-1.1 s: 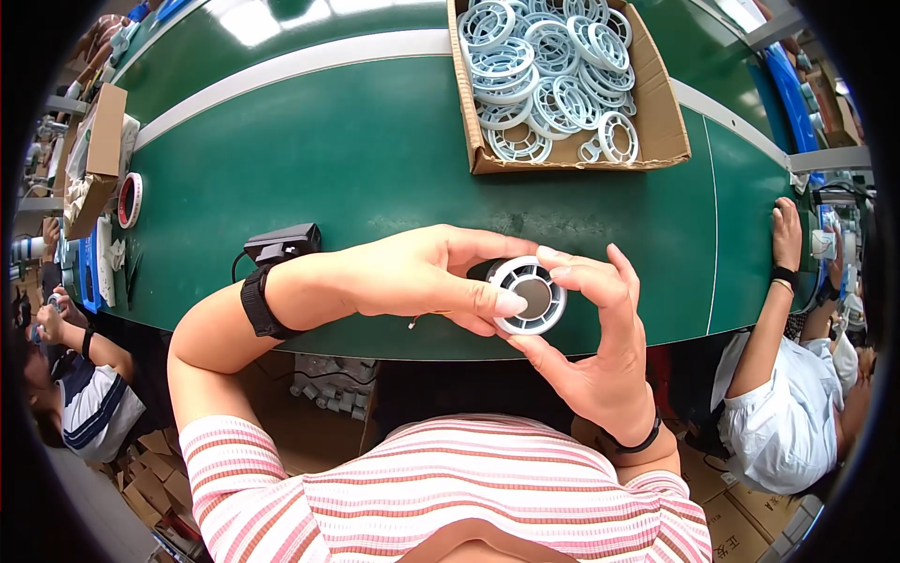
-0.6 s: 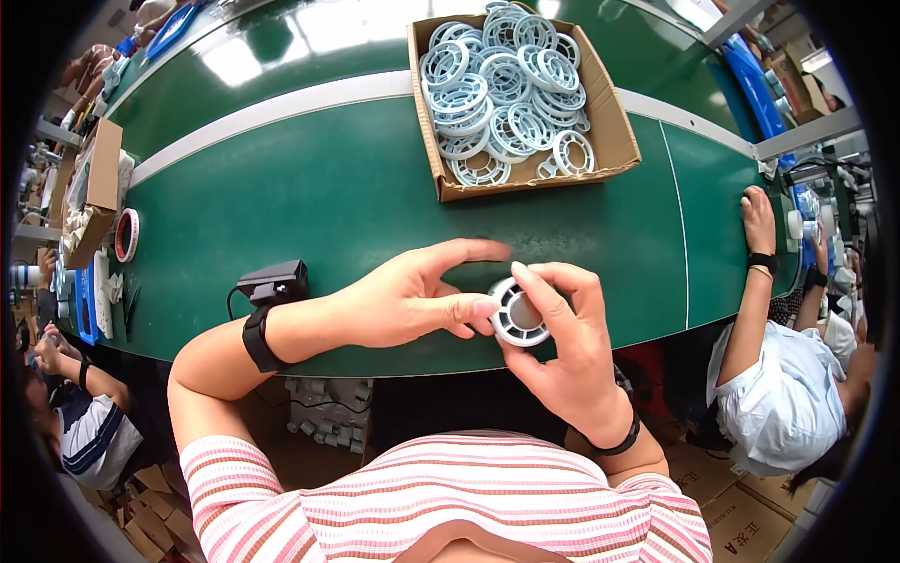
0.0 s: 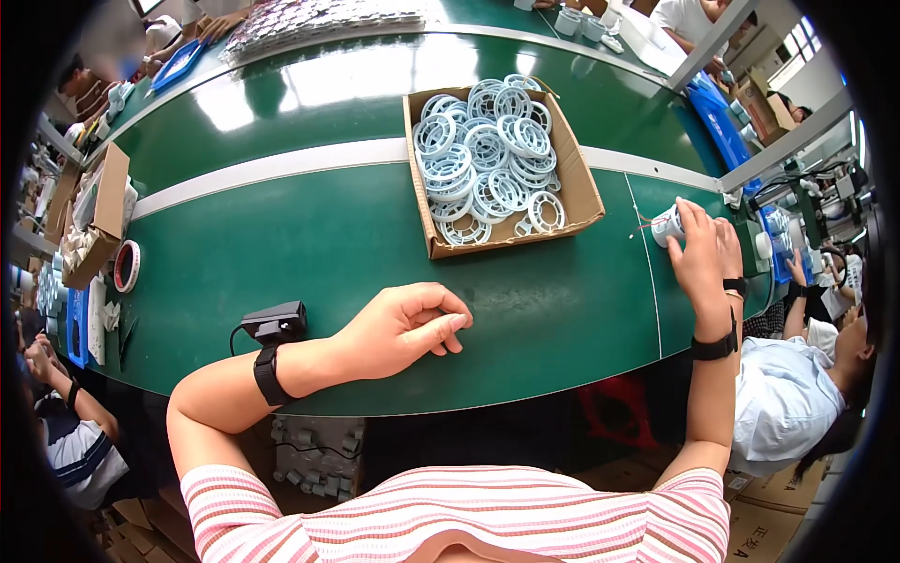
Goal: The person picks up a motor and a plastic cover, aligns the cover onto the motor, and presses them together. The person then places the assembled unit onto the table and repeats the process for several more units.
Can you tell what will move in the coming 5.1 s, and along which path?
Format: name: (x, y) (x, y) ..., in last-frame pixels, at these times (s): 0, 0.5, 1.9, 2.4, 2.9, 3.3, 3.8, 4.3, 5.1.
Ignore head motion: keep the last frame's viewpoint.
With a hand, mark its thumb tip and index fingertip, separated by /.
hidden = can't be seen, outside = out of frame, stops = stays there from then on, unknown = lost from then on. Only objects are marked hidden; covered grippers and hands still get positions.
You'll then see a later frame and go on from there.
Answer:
light blue cylindrical motor with wires: hidden hidden hidden (583, 33) (484, 136) (386, 347) (380, 336) (444, 309) (474, 330)
light blue plastic ring cover: hidden hidden hidden hidden hidden hidden (543, 137) (514, 317) (540, 311)
left hand: (456, 320)/(467, 320) (458, 328)/(464, 335) (448, 351)/(466, 356) (473, 360)/(488, 362) (436, 281)/(439, 280) (348, 167)/(361, 170) (381, 368)/(404, 303) (450, 355)/(458, 285) (466, 364)/(486, 301)
right hand: (672, 242)/(678, 199) (653, 199)/(661, 165) (491, 20)/(502, 7) (570, 36)/(579, 17) (512, 164)/(473, 101) (413, 360)/(373, 353) (547, 160)/(548, 145) (540, 340)/(531, 332) (531, 345)/(538, 283)

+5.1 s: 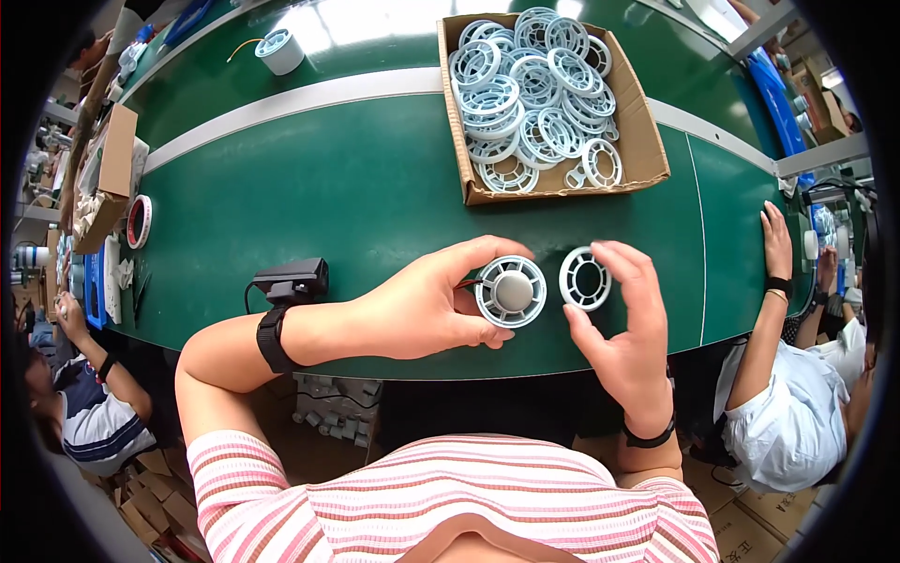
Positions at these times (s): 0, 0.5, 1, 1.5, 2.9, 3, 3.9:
light blue cylindrical motor with wires: (509, 291) (520, 304) (506, 296) (519, 305) (526, 305) (531, 303) (735, 197)
light blue plastic ring cover: (585, 279) (522, 303) (507, 294) (520, 302) (530, 306) (532, 305) (737, 188)
left hand: (497, 331)/(525, 259) (510, 339)/(537, 266) (491, 328)/(519, 266) (505, 337)/(536, 267) (517, 253)/(539, 282) (520, 252)/(539, 273) (504, 288)/(525, 283)
right hand: (569, 315)/(588, 246) (526, 343)/(529, 256) (516, 334)/(503, 253) (513, 346)/(519, 261) (522, 355)/(531, 256) (524, 348)/(541, 244) (740, 196)/(752, 167)

